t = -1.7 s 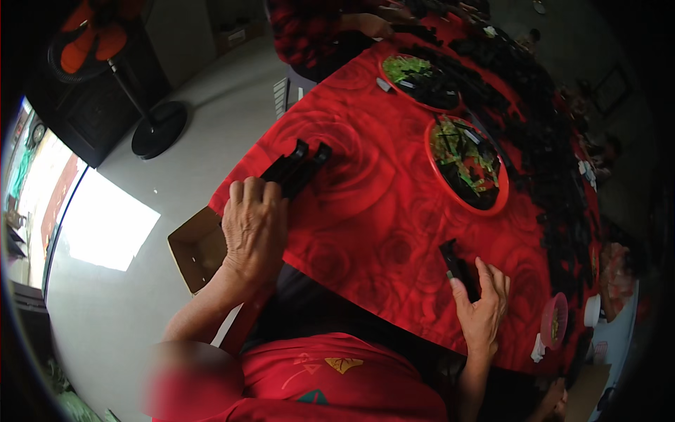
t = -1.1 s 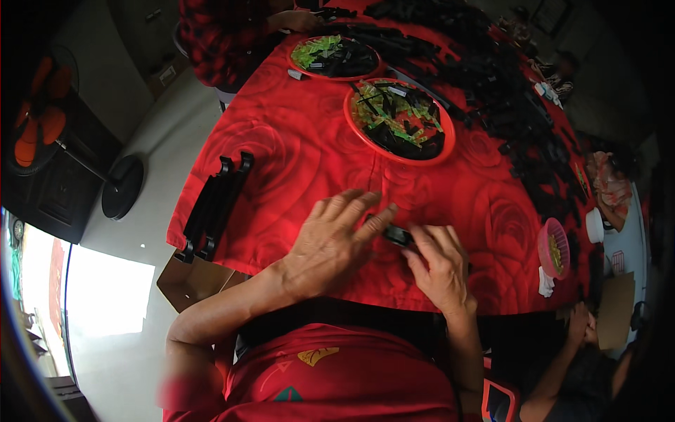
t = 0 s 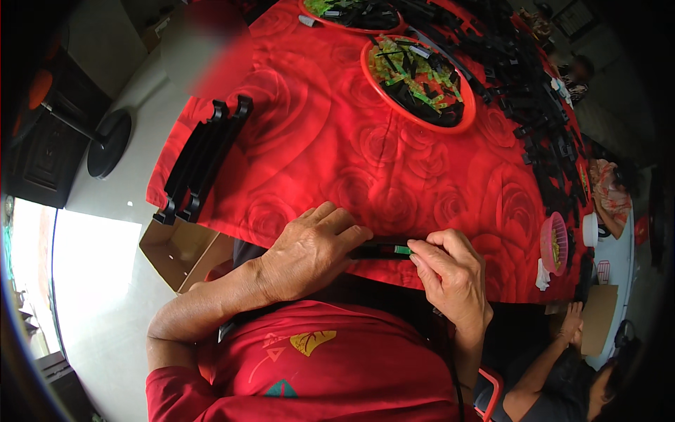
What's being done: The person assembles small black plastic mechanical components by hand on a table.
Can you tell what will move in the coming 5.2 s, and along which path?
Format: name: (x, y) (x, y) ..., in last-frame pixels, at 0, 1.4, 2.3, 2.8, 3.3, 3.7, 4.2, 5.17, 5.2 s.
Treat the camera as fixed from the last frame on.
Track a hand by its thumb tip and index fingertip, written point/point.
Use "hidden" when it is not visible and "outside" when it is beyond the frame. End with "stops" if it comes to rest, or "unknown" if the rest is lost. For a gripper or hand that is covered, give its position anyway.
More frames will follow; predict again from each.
long black plastic bracket: (378, 250) (389, 245) (388, 248) (389, 247) (388, 259) (387, 262) (386, 265) (397, 249) (398, 248)
left hand: (347, 261)/(367, 232) (359, 265)/(383, 247) (355, 266)/(379, 249) (357, 262)/(378, 248) (358, 270)/(380, 259) (353, 281)/(379, 267) (355, 286)/(373, 271) (376, 253)/(395, 244) (380, 248)/(398, 239)
right hand: (414, 257)/(412, 242) (412, 248)/(412, 237) (410, 258)/(411, 248) (409, 254)/(409, 250) (409, 266)/(405, 262) (406, 269)/(404, 266) (408, 276)/(399, 272) (420, 259)/(422, 250) (425, 257)/(426, 248)

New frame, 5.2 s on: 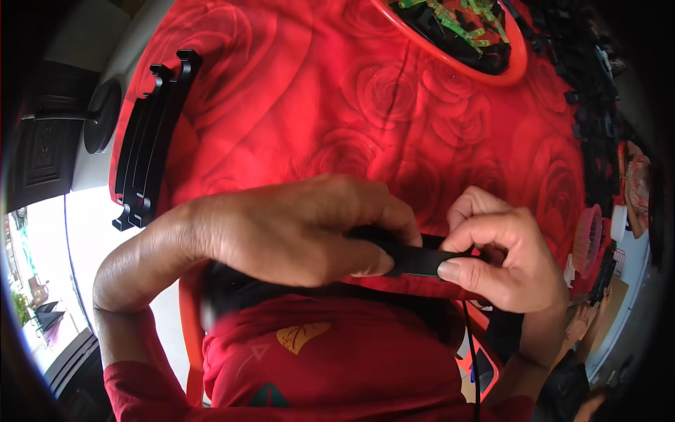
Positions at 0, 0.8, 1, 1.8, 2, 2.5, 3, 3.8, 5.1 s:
long black plastic bracket: (406, 260) (404, 239) (403, 236) (398, 235) (401, 237) (403, 239) (403, 241) (408, 235) (397, 231)
left hand: (379, 262)/(407, 247) (366, 265)/(389, 250) (367, 259)/(388, 244) (357, 264)/(388, 246) (358, 268)/(399, 250) (365, 270)/(386, 254) (358, 269)/(393, 255) (363, 252)/(397, 239) (357, 255)/(388, 197)
right hand: (442, 275)/(446, 261) (422, 252)/(419, 248) (422, 251)/(416, 242) (419, 254)/(414, 242) (422, 254)/(421, 244) (428, 256)/(426, 246) (429, 253)/(428, 246) (429, 258)/(434, 246) (422, 257)/(426, 209)

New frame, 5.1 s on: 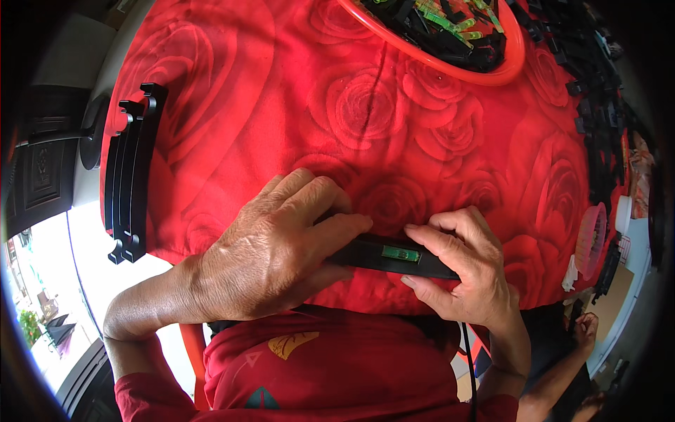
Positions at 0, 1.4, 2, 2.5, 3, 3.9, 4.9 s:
long black plastic bracket: (380, 254) (387, 258) (389, 257) (393, 258) (385, 266) (378, 283) (382, 272)
small green translucent insert: (401, 254) (411, 258) (411, 257) (416, 260) hidden hidden hidden
left hand: (339, 280)/(367, 222) (368, 288)/(381, 227) (345, 282)/(380, 212) (350, 282)/(377, 227) (337, 280)/(359, 267) (334, 311)/(365, 291) (340, 299)/(370, 282)
right hand: (409, 276)/(410, 230) (422, 269)/(425, 240) (423, 275)/(434, 234) (426, 271)/(439, 241) (418, 277)/(424, 269) (401, 296)/(391, 288) (409, 284)/(404, 280)

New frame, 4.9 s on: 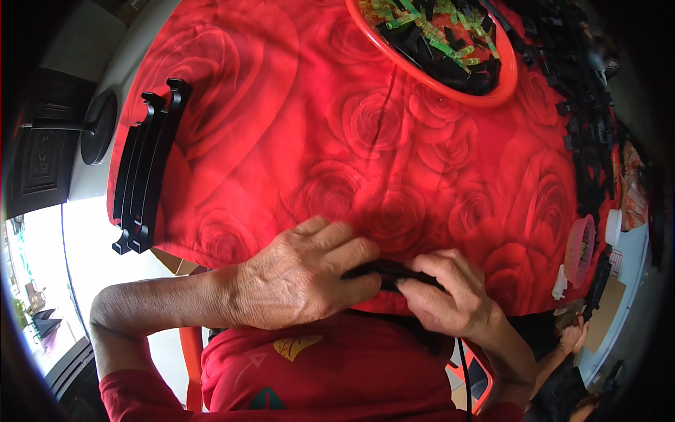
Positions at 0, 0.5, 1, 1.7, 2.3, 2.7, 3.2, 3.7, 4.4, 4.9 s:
long black plastic bracket: (384, 273) (387, 261) (378, 267) (384, 279) (380, 306) (372, 287) (376, 279) (386, 282) (400, 288) (411, 293)
small flat black plastic strip: hidden hidden (458, 55) (458, 155) (436, 268) (385, 299) (377, 303) (384, 306) (408, 310) (417, 315)
left hand: (344, 298)/(373, 282) (350, 287)/(376, 264) (358, 273)/(365, 246) (355, 276)/(355, 267) (347, 309)/(366, 286) (349, 306)/(378, 267) (352, 300)/(370, 264) unknown
right hand: (407, 285)/(404, 280) (453, 77)/(453, 65) (464, 67)/(461, 65) (424, 280)/(428, 269) (443, 268)/(444, 266) (409, 306)/(404, 296) (392, 304)/(389, 299) (401, 306)/(413, 309) (427, 308)/(440, 312) (440, 309)/(453, 316)

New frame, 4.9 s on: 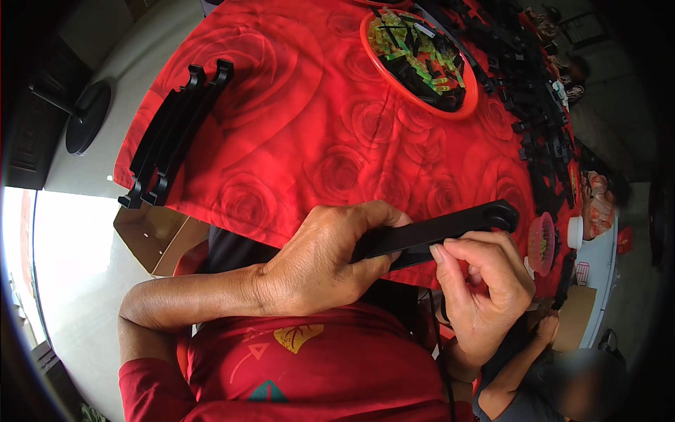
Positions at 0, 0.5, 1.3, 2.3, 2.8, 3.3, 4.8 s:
long black plastic bracket: (411, 238) (412, 236) (406, 237) (400, 244) (398, 240) (397, 245) (378, 245)
left hand: (385, 258)/(406, 227) (385, 254)/(403, 224) (375, 259)/(396, 227) (376, 264)/(393, 233) (373, 257)/(391, 229) (374, 262)/(393, 240) (362, 262)/(349, 243)
right hand: (437, 247)/(450, 240) (436, 248)/(447, 241) (443, 244)/(457, 229) (416, 252)/(416, 229) (416, 241)/(406, 218) (416, 248)/(408, 222) (390, 251)/(376, 228)

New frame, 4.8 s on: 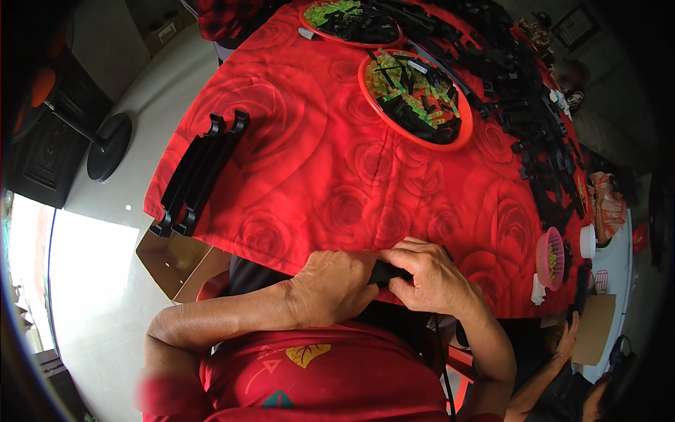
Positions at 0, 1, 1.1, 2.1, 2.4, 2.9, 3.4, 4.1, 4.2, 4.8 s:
long black plastic bracket: (384, 272) (387, 275) (387, 276) (382, 277) (381, 279) (384, 256) (388, 254) (381, 252) stops
left hand: (369, 288)/(358, 271) (378, 294)/(376, 284) (378, 294)/(375, 284) (371, 295)/(371, 287) (370, 298)/(371, 285) (364, 276)/(359, 273) (369, 273)/(363, 274) (377, 267)/(376, 239) (378, 272)/(377, 240) (354, 297)/(376, 260)
right hand: (395, 277)/(381, 257) (403, 277)/(403, 271) (402, 275)/(402, 271) (399, 283)/(390, 271) (400, 283)/(390, 268) (434, 241)/(426, 216) (422, 250)/(419, 245) (400, 249)/(398, 258) stops

